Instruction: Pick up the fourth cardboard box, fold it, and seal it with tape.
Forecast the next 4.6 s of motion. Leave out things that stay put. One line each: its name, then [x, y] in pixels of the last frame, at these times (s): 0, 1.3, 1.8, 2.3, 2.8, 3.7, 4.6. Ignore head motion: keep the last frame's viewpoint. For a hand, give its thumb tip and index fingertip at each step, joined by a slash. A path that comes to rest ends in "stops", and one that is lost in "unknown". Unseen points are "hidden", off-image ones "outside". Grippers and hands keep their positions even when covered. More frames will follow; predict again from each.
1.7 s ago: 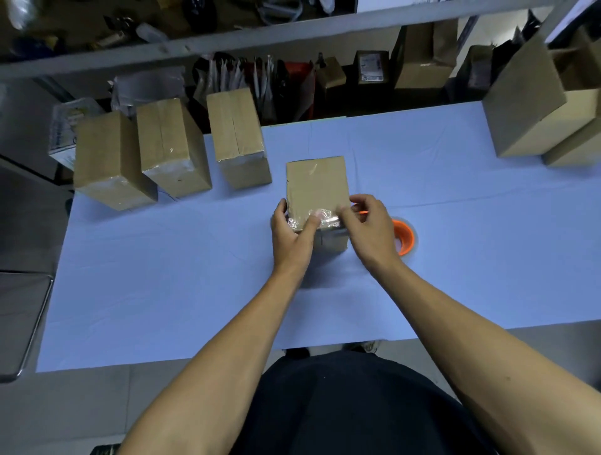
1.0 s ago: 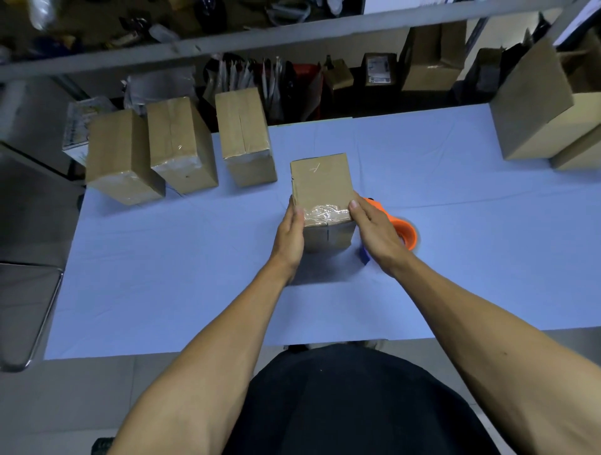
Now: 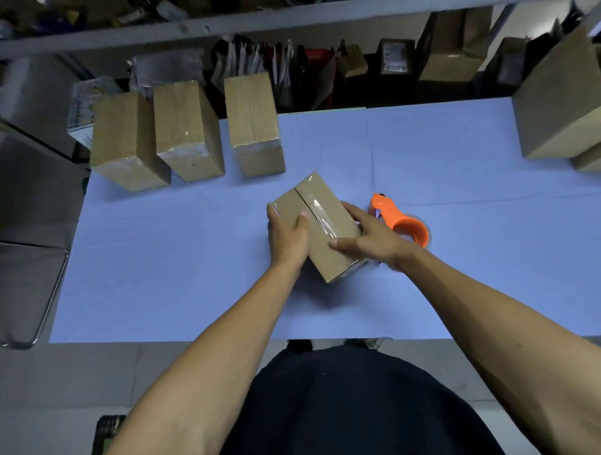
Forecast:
small brown cardboard box: [319, 227] [320, 253] [319, 262] [325, 261] [332, 261] stops
orange and blue tape dispenser: [401, 223] [401, 223] [401, 223] [404, 217] [384, 170] [345, 199] [339, 213]
left hand: [302, 213]/[275, 203] [305, 232]/[301, 228] [305, 214]/[305, 215] [305, 214]/[301, 210] [305, 178]/[302, 178] [307, 170]/[311, 172] [283, 194]/[285, 195]
right hand: [329, 243]/[336, 207] [349, 214]/[347, 205] [352, 214]/[348, 206] [389, 231]/[385, 200] [376, 188]/[394, 169] [347, 212]/[363, 180] [345, 219]/[345, 184]

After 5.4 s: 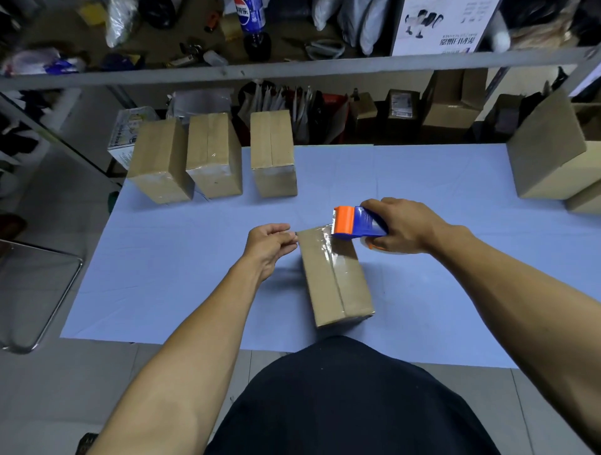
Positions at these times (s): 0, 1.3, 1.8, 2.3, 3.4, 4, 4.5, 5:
small brown cardboard box: [335, 278] [335, 278] [326, 271] [327, 276] [329, 272] [331, 272] [321, 236] [308, 200]
orange and blue tape dispenser: [362, 223] [361, 211] [368, 217] [372, 219] [382, 218] [354, 218] [348, 212] [348, 212]
left hand: [291, 237]/[288, 229] [298, 228]/[292, 223] [298, 223]/[296, 213] [351, 258]/[323, 217] [353, 256]/[323, 216] [321, 239]/[296, 230] [296, 196]/[288, 192] [295, 207]/[290, 204]
right hand: [366, 238]/[363, 212] [364, 230]/[360, 202] [368, 235]/[365, 206] [367, 238]/[370, 207] [370, 235]/[380, 208] [366, 227]/[358, 225] [337, 190]/[335, 192] [334, 197]/[336, 199]

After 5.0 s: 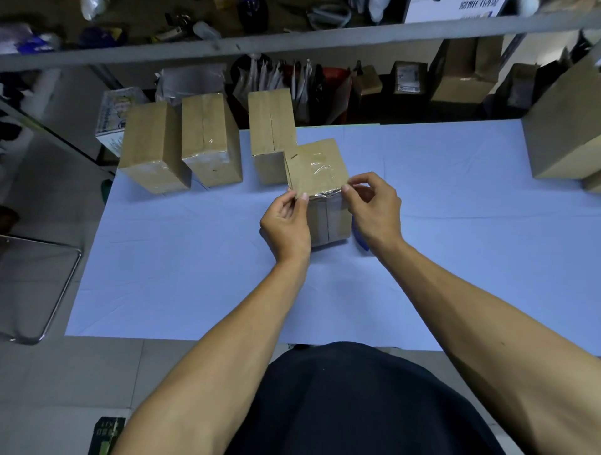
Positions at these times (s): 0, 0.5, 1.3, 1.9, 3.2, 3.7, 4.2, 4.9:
small brown cardboard box: [317, 190] [318, 196] [320, 198] [320, 198] [319, 244] [338, 180] [339, 137] [328, 126]
left hand: [303, 198]/[297, 194] [294, 206]/[297, 211] [314, 203]/[305, 195] [300, 206]/[307, 201] [311, 242]/[303, 227] [331, 174]/[325, 158] [326, 119]/[328, 125] [319, 103]/[315, 110]
right hand: [345, 186]/[347, 188] [348, 197]/[351, 207] [339, 197]/[342, 195] [346, 200]/[333, 188] [326, 235]/[332, 217] [349, 167]/[357, 151] [352, 111]/[349, 108] [343, 105]/[349, 101]

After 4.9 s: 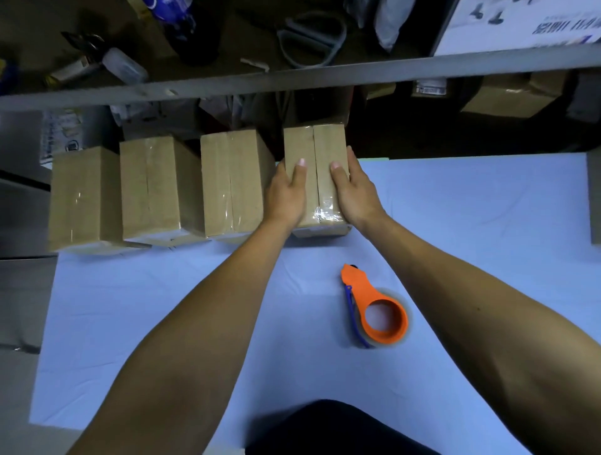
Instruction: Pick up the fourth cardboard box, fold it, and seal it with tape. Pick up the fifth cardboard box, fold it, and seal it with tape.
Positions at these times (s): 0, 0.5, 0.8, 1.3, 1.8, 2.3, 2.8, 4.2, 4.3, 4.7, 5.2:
small brown cardboard box: [594, 197] [594, 197] [594, 197] [594, 197] [594, 197] outside outside [444, 214] [445, 214] [442, 215] [434, 215]
left hand: [301, 160]/[298, 159] [353, 199]/[347, 154] [426, 269]/[422, 213] [567, 340]/[554, 281] outside outside outside [507, 282]/[504, 228] [525, 289]/[501, 229] [495, 248]/[475, 212] [487, 246]/[462, 217]
right hand: [336, 163]/[346, 146] [394, 217]/[415, 177] [475, 292]/[512, 247] outside outside outside outside [526, 277]/[541, 224] [519, 284]/[541, 225] [524, 263]/[538, 223] [518, 263]/[530, 227]

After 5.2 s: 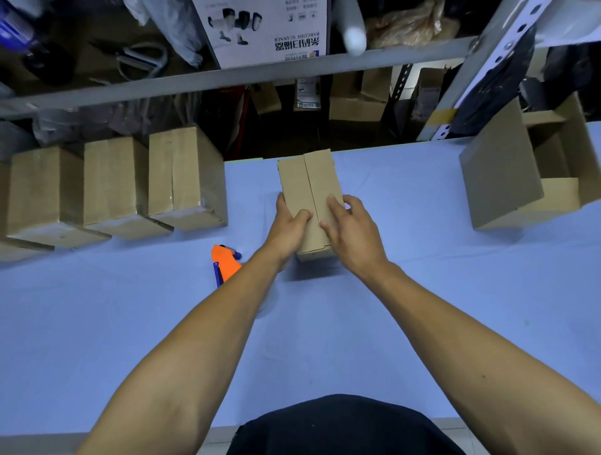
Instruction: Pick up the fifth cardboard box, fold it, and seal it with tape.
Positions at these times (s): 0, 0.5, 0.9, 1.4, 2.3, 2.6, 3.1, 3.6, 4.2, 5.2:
orange and blue tape dispenser: [227, 265] [227, 265] [227, 265] [227, 265] [237, 288] [264, 288] [269, 281] [293, 293] [301, 246] [235, 263]
small brown cardboard box: [312, 205] [291, 224] [297, 231] [257, 211] [254, 224] [254, 223] [252, 220] [251, 233] [261, 285] [254, 340]
left hand: [305, 213]/[293, 193] [284, 221]/[241, 180] [284, 262]/[287, 204] [252, 240]/[245, 188] [247, 248]/[239, 198] [249, 246]/[241, 196] [250, 245]/[240, 195] [251, 250]/[242, 200] [254, 280]/[255, 233] [244, 317]/[249, 288]
right hand: [320, 221]/[333, 194] [312, 257]/[308, 199] [307, 260]/[307, 205] [274, 235]/[269, 192] [270, 307]/[258, 303] [311, 307]/[296, 304] [261, 304]/[268, 284] [310, 310]/[313, 296] [313, 274]/[319, 255] [225, 309]/[230, 256]

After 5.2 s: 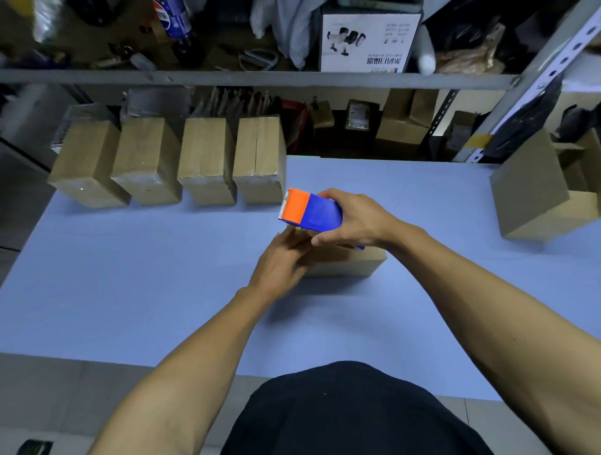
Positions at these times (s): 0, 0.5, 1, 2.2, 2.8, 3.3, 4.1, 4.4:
orange and blue tape dispenser: [315, 212] [315, 212] [318, 210] [344, 222] [345, 223] [345, 226] [394, 224] [410, 230]
small brown cardboard box: [340, 257] [341, 251] [341, 251] [341, 251] [341, 251] [362, 249] [377, 240] [381, 240]
left hand: [309, 264]/[318, 240] [288, 193]/[297, 214] [292, 203]/[295, 209] [279, 237]/[284, 240] [298, 245]/[281, 250] [304, 219]/[315, 232] [308, 218]/[316, 234] [310, 218]/[319, 232]
right hand: [313, 237]/[317, 202] [318, 230]/[323, 204] [319, 227]/[325, 202] [350, 232]/[338, 196] [351, 229]/[339, 195] [342, 231]/[337, 199] [402, 231]/[387, 197] [417, 242]/[406, 206]

